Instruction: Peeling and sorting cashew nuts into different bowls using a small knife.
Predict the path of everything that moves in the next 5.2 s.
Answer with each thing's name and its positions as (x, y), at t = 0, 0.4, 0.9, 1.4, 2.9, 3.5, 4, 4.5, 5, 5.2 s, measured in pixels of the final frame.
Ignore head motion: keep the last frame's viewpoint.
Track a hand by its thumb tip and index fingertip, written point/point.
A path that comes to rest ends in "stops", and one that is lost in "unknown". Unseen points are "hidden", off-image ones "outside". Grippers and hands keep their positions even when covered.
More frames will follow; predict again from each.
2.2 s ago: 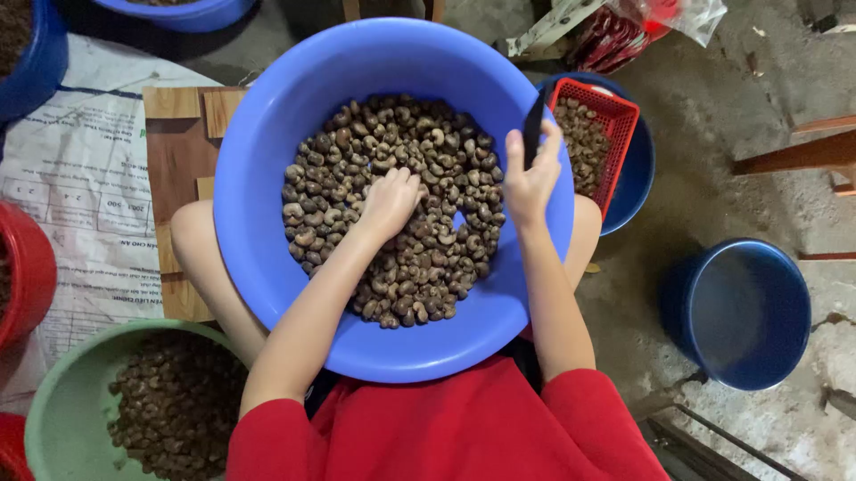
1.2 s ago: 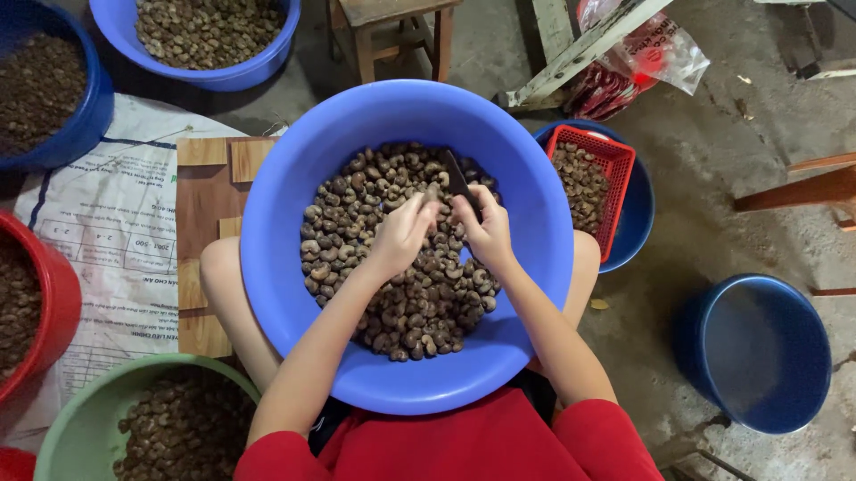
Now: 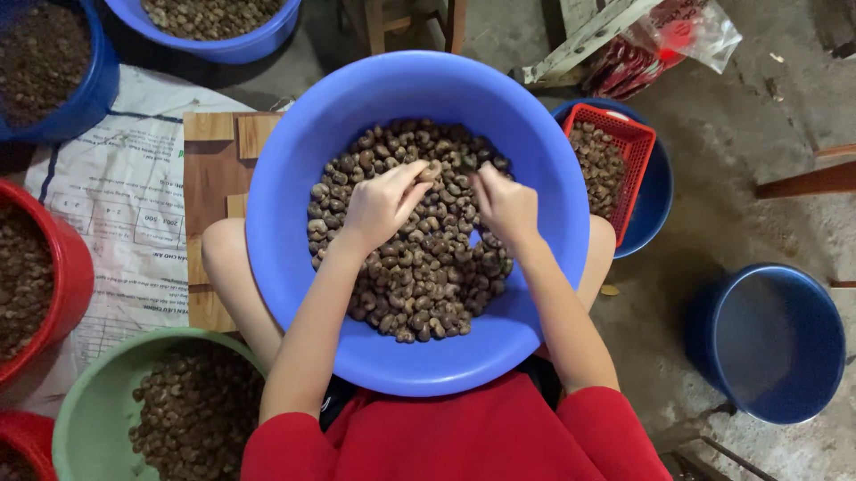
brown cashew nut: (431, 171) (440, 196) (441, 170) (452, 180) (454, 189) (434, 172) (458, 195) (453, 187) (435, 169) (438, 173)
left hand: (426, 186)/(424, 163) (439, 208)/(440, 186) (440, 183)/(439, 184) (443, 199)/(439, 192) (453, 202)/(454, 179) (432, 184)/(426, 165) (449, 203)/(454, 186) (443, 196)/(453, 205) (430, 184)/(437, 178) (433, 187)/(436, 179)
right hand: (472, 178)/(479, 181) (452, 193)/(461, 179) (460, 186)/(464, 178) (448, 198)/(459, 167) (466, 191)/(466, 185) (465, 189)/(472, 187) (466, 186)/(458, 192) (462, 191)/(461, 185) (470, 184)/(472, 184) (469, 186)/(474, 185)

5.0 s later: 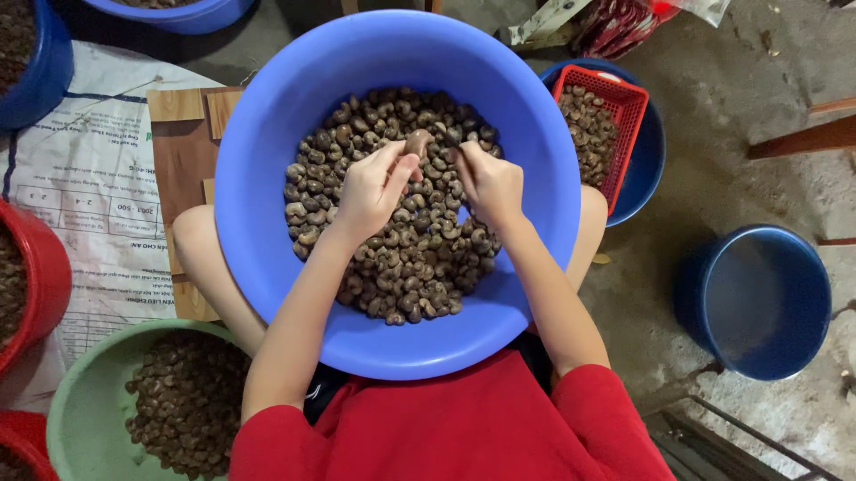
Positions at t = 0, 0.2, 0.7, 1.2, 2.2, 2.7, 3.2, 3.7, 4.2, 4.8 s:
small dark-bladed knife: (455, 143) (454, 148) (449, 147) (458, 144) (440, 150) (456, 145) (611, 118) (541, 129) (497, 138) (445, 156)
brown cashew nut: (417, 143) (421, 147) (434, 174) (413, 150) (415, 147) hidden hidden hidden hidden hidden
left hand: (412, 159)/(420, 153) (416, 163)/(419, 154) (430, 184)/(426, 164) (414, 161)/(422, 150) (420, 157)/(425, 169) (447, 193)/(442, 185) (409, 171)/(380, 147) (482, 263)/(467, 257) (399, 181)/(397, 173) (411, 155)/(409, 137)
right hand: (456, 158)/(458, 157) (455, 159)/(461, 158) (448, 172)/(443, 177) (450, 163)/(447, 163) (444, 163)/(444, 155) (444, 172)/(451, 166) (579, 111)/(597, 110) (524, 131)/(537, 132) (487, 143)/(499, 141) (453, 169)/(457, 161)

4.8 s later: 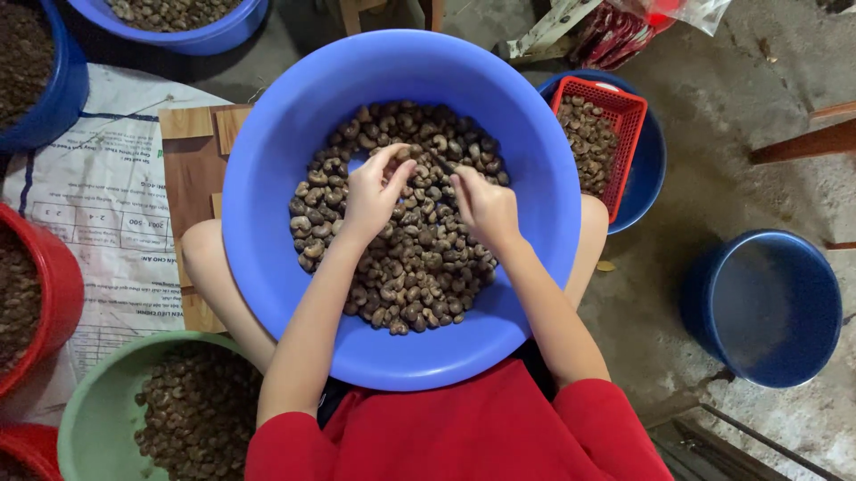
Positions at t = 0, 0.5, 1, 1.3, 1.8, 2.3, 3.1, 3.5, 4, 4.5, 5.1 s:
small dark-bladed knife: (445, 167) (440, 163) (461, 156) (469, 161) (452, 173) (451, 181) (449, 165) (452, 161) (462, 155) (623, 125) (436, 149)
brown cashew nut: (404, 154) (403, 156) (445, 190) (445, 186) (424, 167) (419, 171) (421, 160) (432, 173) (434, 188) hidden hidden
left hand: (413, 166)/(410, 149) (409, 169)/(397, 151) (444, 201)/(441, 177) (440, 193)/(452, 193) (424, 185)/(423, 170) (418, 192)/(410, 169) (423, 176)/(420, 167) (429, 186)/(423, 172) (442, 200)/(435, 181) (384, 211)/(384, 213) (396, 159)/(405, 148)
right hand: (454, 180)/(457, 172) (448, 180)/(456, 180) (454, 178)/(450, 182) (456, 183)/(450, 176) (456, 182)/(462, 185) (455, 187)/(459, 188) (453, 178)/(451, 169) (454, 171)/(460, 168) (441, 181)/(448, 176) (584, 115)/(606, 119) (438, 158)/(443, 150)

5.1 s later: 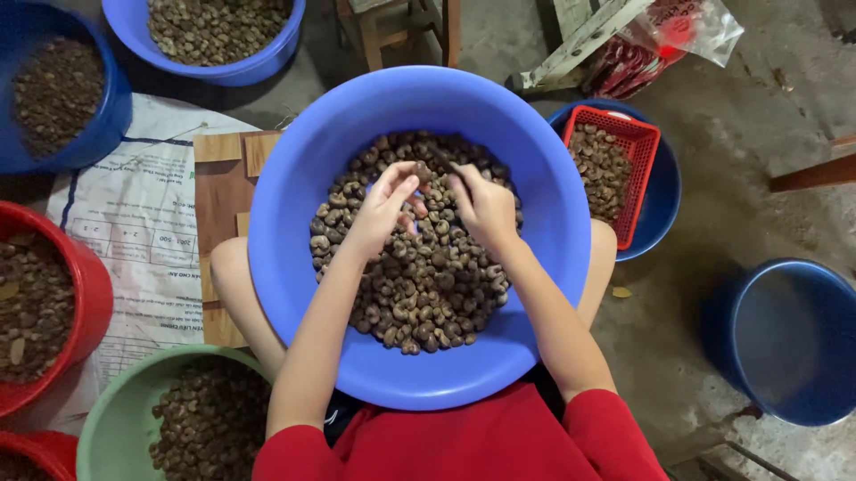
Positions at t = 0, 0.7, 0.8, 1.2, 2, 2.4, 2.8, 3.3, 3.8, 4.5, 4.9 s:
small dark-bladed knife: (451, 170) (455, 188) (446, 192) (457, 178) (446, 179) (449, 169) (463, 164) (457, 170) (678, 135) (652, 128) (647, 124)
brown cashew nut: (420, 172) (417, 180) (423, 186) (432, 211) (415, 175) (425, 184) (429, 182) (448, 196) hidden hidden hidden
left hand: (413, 179)/(422, 169) (418, 192)/(420, 191) (423, 197)/(427, 197) (439, 223)/(433, 201) (417, 185)/(411, 166) (427, 195)/(423, 175) (431, 201)/(430, 192) (438, 213)/(433, 196) (557, 193)/(564, 184) (594, 164)/(601, 158) (468, 251)/(481, 236)
right hand: (453, 179)/(458, 170) (449, 196)/(458, 197) (448, 197)/(455, 196) (436, 200)/(447, 197) (449, 185)/(455, 185) (452, 181)/(460, 180) (449, 189)/(453, 187) (441, 195)/(449, 183) (645, 145)/(672, 146) (612, 184)/(627, 185) (609, 116)/(627, 128)

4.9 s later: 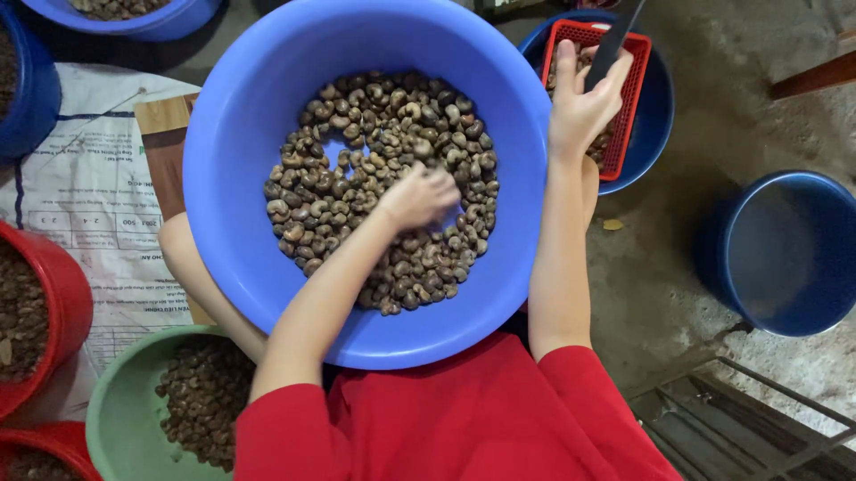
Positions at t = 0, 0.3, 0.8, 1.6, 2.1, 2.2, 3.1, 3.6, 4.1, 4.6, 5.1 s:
small dark-bladed knife: (611, 47) (581, 41) (543, 48) (460, 81) (420, 98) (419, 99) (401, 146) (404, 136) (413, 117) (396, 134) (406, 128)
brown cashew nut: hidden hidden hidden (438, 150) (394, 141) (388, 135) (364, 136) (374, 139) (389, 151) (355, 135) (383, 160)
left hand: (438, 211)/(451, 194) (375, 187)/(366, 187) (428, 185)/(428, 173) (445, 170)/(432, 152) (397, 157)/(393, 140) (387, 151)/(389, 139) (359, 145)/(374, 156) (373, 153)/(370, 142) (392, 164)/(382, 145) (360, 143)/(344, 124) (381, 171)/(373, 151)
right hand: (568, 42)/(589, 54) (544, 45)/(565, 52) (521, 58)/(536, 63) (442, 98)/(457, 94) (405, 129)/(408, 126) (408, 129)/(410, 128) (409, 142)/(420, 146) (411, 143)/(422, 145) (398, 142)/(403, 137) (401, 148)/(411, 146) (398, 154)/(398, 140)

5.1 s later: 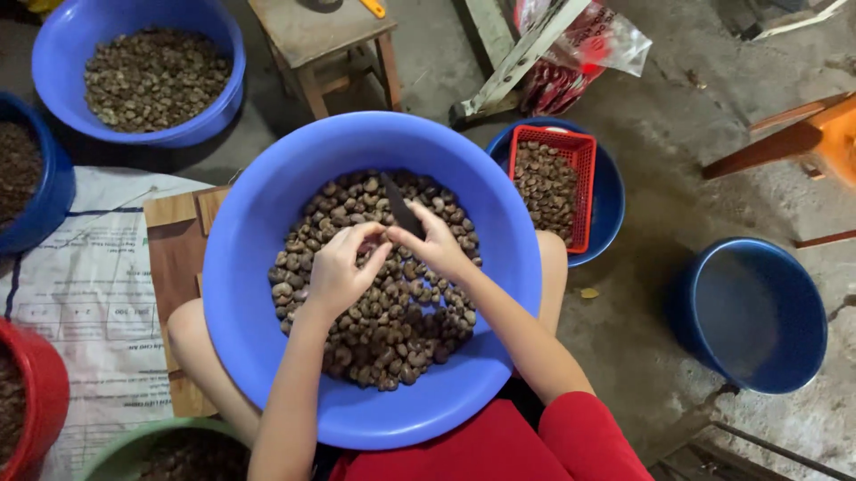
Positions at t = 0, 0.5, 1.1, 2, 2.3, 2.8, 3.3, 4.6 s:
small dark-bladed knife: (403, 208) (402, 209) (395, 225) (531, 157) (456, 171) (409, 211) (401, 214) (395, 216)
brown cashew nut: (384, 235) (364, 225) (372, 223) hidden hidden hidden hidden hidden
brown cashew nut: hidden hidden hidden hidden (409, 226) (373, 212) (364, 209) (366, 217)
left hand: (383, 244)/(377, 227) (375, 233)/(378, 228) (373, 233)/(374, 230) (407, 269)/(411, 265) (404, 244)/(404, 236) (374, 223)/(374, 220) (365, 223)/(375, 225) (369, 225)/(364, 213)
right hand: (396, 230)/(395, 218) (399, 227)/(399, 224) (404, 227)/(420, 229) (506, 157)/(527, 153) (454, 184)/(460, 177) (412, 218)/(415, 215) (407, 223)/(411, 220) (408, 226)/(412, 224)

